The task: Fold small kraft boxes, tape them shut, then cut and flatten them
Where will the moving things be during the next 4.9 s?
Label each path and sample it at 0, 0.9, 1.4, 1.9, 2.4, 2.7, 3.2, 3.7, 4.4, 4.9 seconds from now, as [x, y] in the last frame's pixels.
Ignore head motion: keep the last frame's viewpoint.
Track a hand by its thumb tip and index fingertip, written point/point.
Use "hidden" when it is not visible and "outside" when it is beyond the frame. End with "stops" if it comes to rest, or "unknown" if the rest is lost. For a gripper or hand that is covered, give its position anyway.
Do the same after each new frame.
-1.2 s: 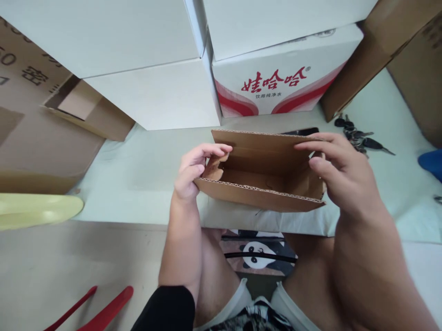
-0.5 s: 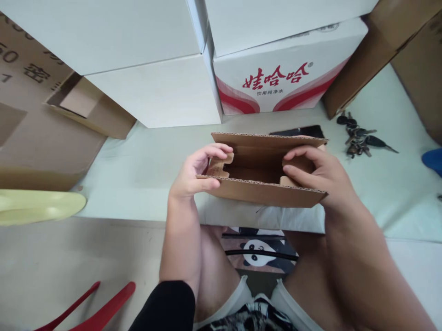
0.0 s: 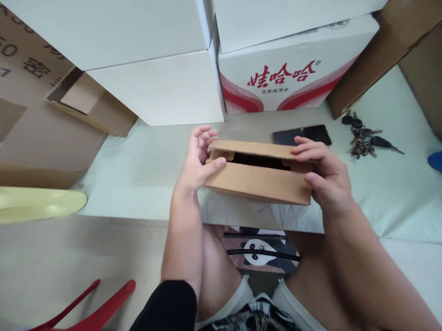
small kraft box with clear tape: [258, 172] [251, 170] [263, 179] [258, 169] [264, 168] [272, 168] [269, 168] [268, 168] [267, 167] [264, 169]
white utility knife: hidden hidden hidden hidden hidden hidden hidden [352, 136] [366, 161] [348, 154]
left hand: [227, 161]/[213, 134] [210, 146]/[217, 145] [221, 146]/[228, 144] unknown
right hand: [299, 175]/[294, 160] [276, 198]/[276, 174] [307, 149]/[291, 149] [297, 173]/[305, 135] [300, 160]/[300, 133] [295, 162]/[292, 141] [306, 161]/[306, 156] [344, 140]/[345, 133] [380, 131]/[316, 156] [304, 159]/[302, 161]

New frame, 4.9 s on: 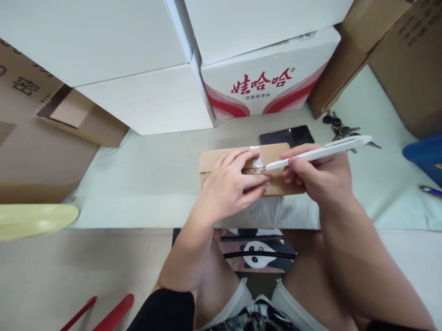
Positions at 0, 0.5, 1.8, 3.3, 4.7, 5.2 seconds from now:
white utility knife: [318, 153] [309, 153] [303, 154] [318, 149] [316, 154] [371, 140]
right hand: [282, 160]/[280, 162] [275, 158]/[279, 169] [274, 160]/[281, 177] [290, 148]/[281, 157] [287, 156]/[284, 165] [352, 136]/[349, 144]

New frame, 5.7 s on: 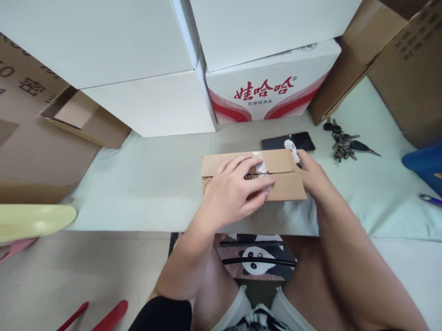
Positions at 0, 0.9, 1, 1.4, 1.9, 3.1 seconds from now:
left hand: [265, 189]/[272, 183] [263, 187]/[268, 178] [262, 186]/[268, 177] [255, 182]/[261, 175] [208, 165]/[214, 170] [223, 174]/[218, 141]
right hand: [285, 162]/[286, 158] [280, 169]/[277, 177] [282, 169]/[279, 179] [285, 169]/[279, 178] [287, 181]/[290, 193] [275, 189]/[276, 195]

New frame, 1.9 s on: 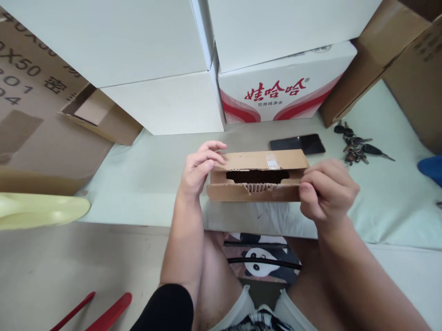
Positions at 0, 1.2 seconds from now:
left hand: [220, 162]/[225, 168] [232, 172]/[228, 140]
right hand: [298, 181]/[300, 193] [286, 188]/[286, 195]

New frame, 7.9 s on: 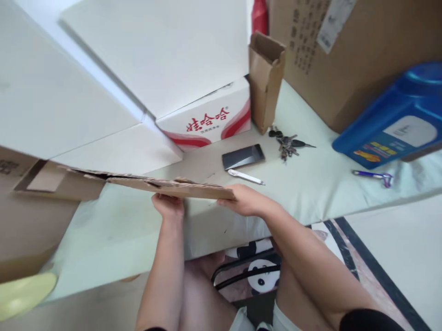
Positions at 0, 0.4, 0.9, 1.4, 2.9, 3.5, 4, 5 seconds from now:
small kraft box with clear tape: [166, 187] [172, 124] [365, 69] [278, 102] [297, 84] stops
small kraft box with notched flaps: [61, 182] [61, 182] [61, 182] [61, 182] [61, 182] [61, 182] [61, 182] [66, 190]
left hand: [159, 185]/[166, 183] [181, 183]/[176, 187] [211, 168]/[208, 175] [310, 130]/[299, 125] [234, 170]/[223, 186] [175, 198]/[175, 217] [134, 213]/[139, 234] [112, 229]/[116, 240]
right hand: [218, 202]/[213, 201] [241, 163]/[225, 159] [329, 118]/[317, 113] [284, 138]/[279, 129] [255, 148]/[251, 151] [248, 180]/[246, 174] [182, 209]/[182, 204] [70, 208]/[60, 206]

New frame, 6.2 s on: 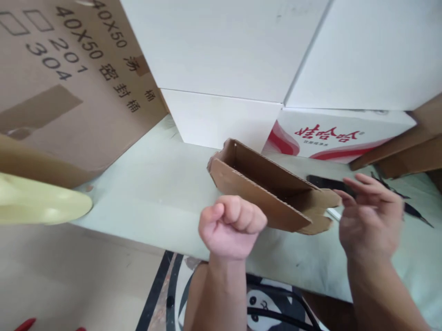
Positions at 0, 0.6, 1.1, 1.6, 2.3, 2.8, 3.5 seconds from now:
small kraft box with notched flaps: [268, 188] [289, 195] [319, 221] [391, 237] [382, 232] [395, 230] [427, 250]
left hand: [224, 203]/[224, 224] [245, 203]/[232, 229] [222, 177]/[229, 178] [288, 208]/[267, 181] [287, 199]/[270, 184] [295, 207]/[296, 196] [310, 240]/[309, 205]
right hand: [350, 206]/[359, 192] [327, 227]/[312, 219] [376, 242]/[364, 238] [415, 254]/[392, 225] [414, 255]/[391, 221] [410, 230]/[390, 217] outside/[404, 229]

